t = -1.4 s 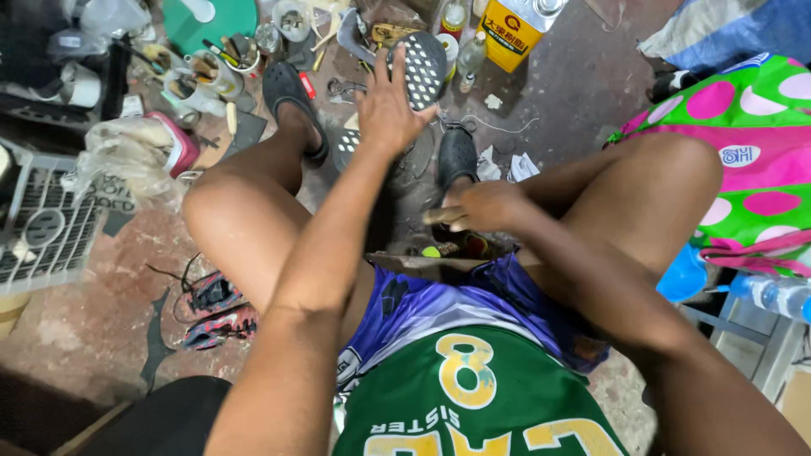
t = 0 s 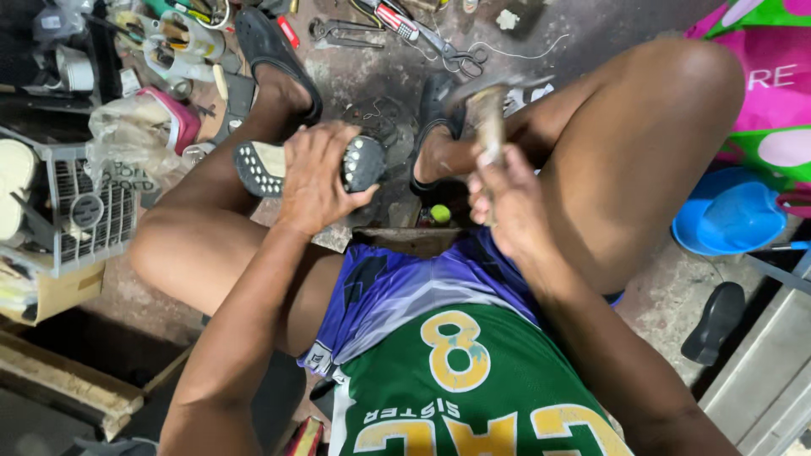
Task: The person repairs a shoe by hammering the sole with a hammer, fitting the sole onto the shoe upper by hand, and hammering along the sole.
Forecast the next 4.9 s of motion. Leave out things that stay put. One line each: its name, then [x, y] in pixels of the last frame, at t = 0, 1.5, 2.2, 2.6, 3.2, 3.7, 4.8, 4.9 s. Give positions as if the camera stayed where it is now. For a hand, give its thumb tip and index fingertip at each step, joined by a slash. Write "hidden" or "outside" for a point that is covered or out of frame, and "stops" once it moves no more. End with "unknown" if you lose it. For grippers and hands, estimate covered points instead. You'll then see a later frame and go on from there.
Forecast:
black sneaker with white-dotted sole: [308, 166] [267, 146] [260, 154] [267, 152] [267, 155] [285, 146] [303, 145] [304, 142]
wooden-handled hammer: [490, 127] [407, 139] [376, 126] [348, 140] [365, 135] [394, 137] [418, 133] [422, 128]
left hand: [372, 192]/[357, 126] [297, 176]/[270, 115] [302, 177]/[268, 122] [304, 174]/[271, 116] [320, 171]/[288, 109] [349, 170]/[316, 94] [372, 166]/[342, 81] [372, 167]/[340, 82]
right hand: [482, 158]/[477, 153] [398, 172]/[395, 168] [365, 155]/[364, 154] [348, 172]/[348, 175] [364, 166]/[359, 167] [390, 166]/[387, 170] [416, 162]/[411, 169] [425, 154]/[417, 161]

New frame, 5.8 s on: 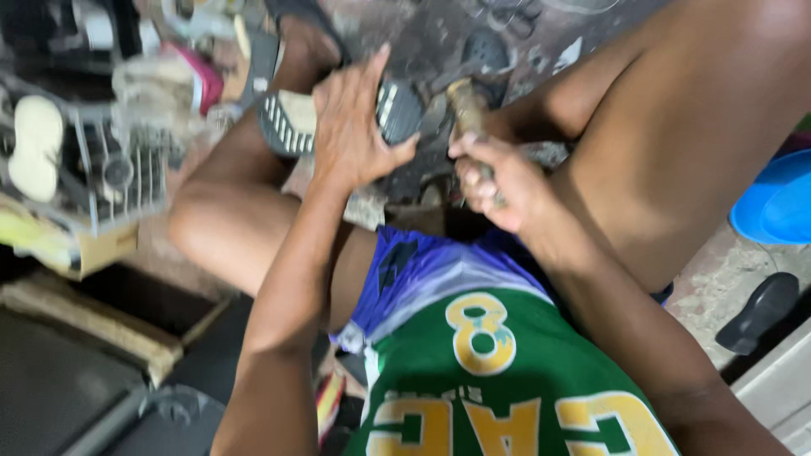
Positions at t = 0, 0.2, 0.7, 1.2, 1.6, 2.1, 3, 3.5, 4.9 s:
black sneaker with white-dotted sole: [340, 119] [340, 116] [339, 112] [339, 112] [340, 106] [333, 109] [335, 114] [334, 105] [340, 101]
wooden-handled hammer: [470, 120] [497, 109] [516, 77] [516, 72] [487, 79] [490, 87] [475, 83] [496, 77] [466, 97]
left hand: [415, 141]/[384, 42] [415, 140]/[385, 41] [413, 137]/[382, 39] [414, 137]/[385, 34] [417, 134]/[388, 29] [413, 133]/[381, 29] [407, 148]/[384, 40] [410, 138]/[387, 27] [428, 77]/outside
right hand: [472, 138]/[463, 152] [486, 129]/[474, 144] [493, 113]/[485, 125] [491, 118]/[485, 124] [481, 123]/[473, 133] [487, 112]/[476, 128] [483, 117]/[477, 136] [483, 114]/[474, 129] [455, 114]/[452, 126]

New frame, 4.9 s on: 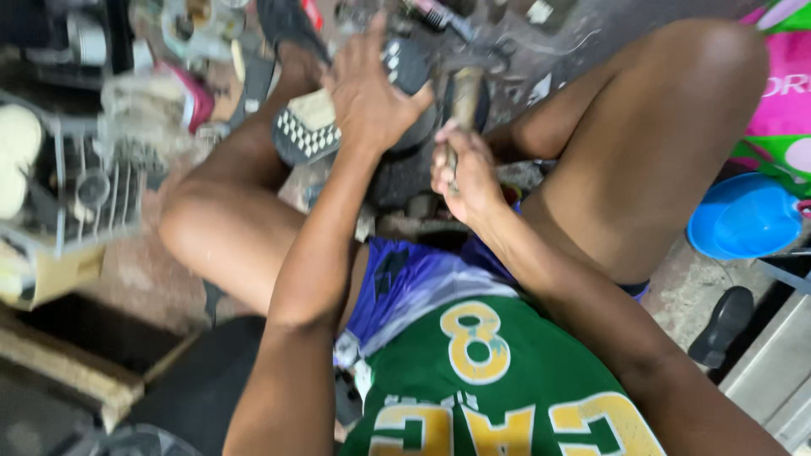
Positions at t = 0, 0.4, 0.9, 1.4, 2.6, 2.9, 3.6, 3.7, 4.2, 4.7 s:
black sneaker with white-dotted sole: [348, 104] [339, 107] [338, 109] [339, 112] [382, 78] [375, 95] [497, 39] outside [410, 136] [426, 218]
wooden-handled hammer: [463, 108] [491, 71] [462, 60] [493, 41] [503, 58] [518, 47] outside outside hidden hidden
left hand: [429, 89]/[373, 11] [418, 96]/[365, 16] [413, 116]/[368, 24] [413, 120]/[368, 24] [411, 122]/[403, 15] [356, 146]/[331, 65] [477, 94]/[475, 4] [489, 71]/outside [348, 185]/[397, 146] [442, 256]/[483, 224]
right hand: [452, 122]/[449, 133] [488, 83]/[480, 99] [469, 91]/[470, 103] [482, 68]/[476, 75] [486, 77]/[486, 71] [497, 69]/[497, 66] [618, 27]/[603, 24] [720, 20]/[688, 15] [606, 146]/[616, 149] [673, 198]/[643, 116]

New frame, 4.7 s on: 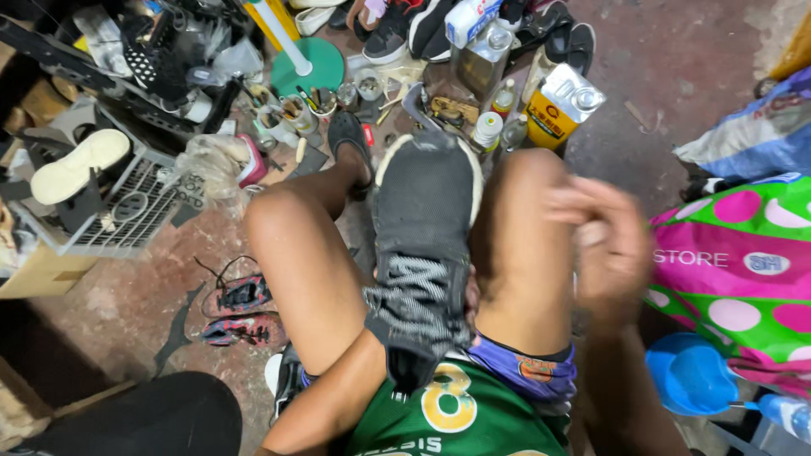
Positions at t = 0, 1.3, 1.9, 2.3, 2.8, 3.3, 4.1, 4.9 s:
black sneaker with white-dotted sole: [424, 253] [459, 302] [482, 292] [476, 300] [434, 278] [422, 262] [416, 252] [477, 299]
left hand: [431, 284]/[466, 269] [400, 210]/[396, 175] [407, 198]/[407, 171] [401, 203]/[402, 177] [398, 210]/[395, 179] [405, 217]/[396, 186] [387, 204]/[389, 188] [402, 198]/[402, 180]
right hand: [591, 226]/[577, 187] [492, 211]/[423, 219] [486, 194]/[407, 243] [485, 200]/[403, 250] [464, 205]/[408, 223] [445, 230]/[428, 205] [424, 235]/[430, 195] [474, 207]/[403, 248]

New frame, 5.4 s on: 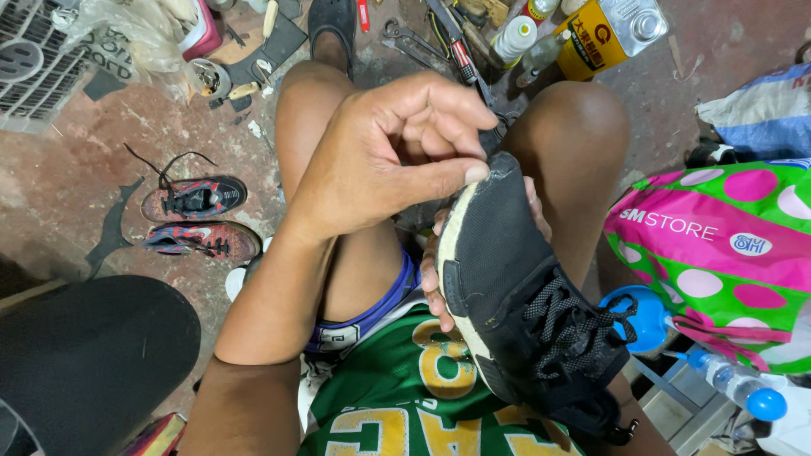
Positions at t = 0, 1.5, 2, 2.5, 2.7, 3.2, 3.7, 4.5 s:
black sneaker with white-dotted sole: [526, 294] [535, 194] [555, 55] [566, 5] [537, 54] [488, 128] [448, 82] [362, 35]
left hand: [473, 170]/[476, 131] [472, 210]/[531, 156] [492, 74]/outside [405, 39]/outside [433, 100]/[426, 38] [426, 164]/[435, 78] [411, 120]/[414, 46] [299, 48]/[308, 27]
right hand: [534, 176]/[438, 228] [638, 111]/[576, 76] [567, 159]/[530, 132] [591, 18]/[611, 12] [557, 80]/[576, 71] [431, 160]/[482, 127] [514, 122]/[529, 100] [455, 26]/outside

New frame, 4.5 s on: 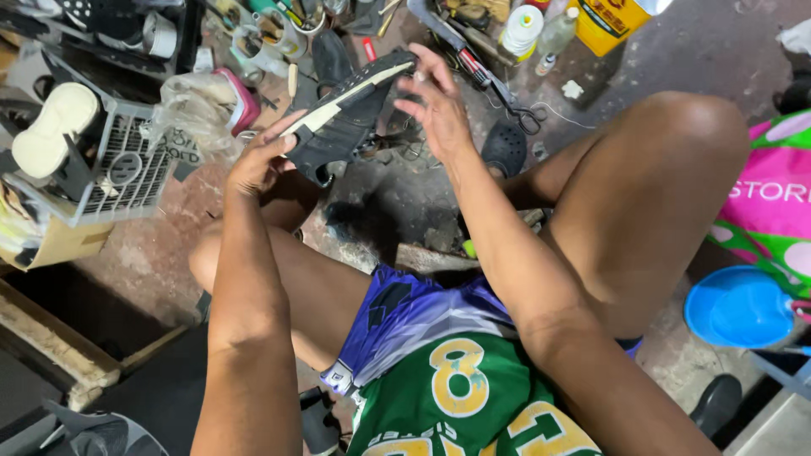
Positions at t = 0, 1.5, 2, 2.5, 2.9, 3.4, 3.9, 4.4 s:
black sneaker with white-dotted sole: [342, 114] [355, 76] [384, 81] [346, 71] [376, 68] [376, 109] [375, 147] [367, 151]
wooden-handled hammer: hidden hidden hidden [520, 226] [543, 226] [579, 199] [632, 159] [538, 87]
left hand: [294, 143]/[303, 118] [377, 152]/[313, 107] [404, 117]/[330, 66] [383, 105]/[319, 57] [413, 87]/[350, 39] [422, 94]/[355, 53] [415, 133]/[347, 91] [395, 162]/[340, 105]
right hand: [419, 80]/[416, 49] [589, 25]/[594, 1] [761, 203]/[753, 189] [565, 212]/[570, 210] [530, 219]/[538, 224] [527, 210]/[530, 214] [630, 161]/[623, 167] [550, 77]/[530, 83]

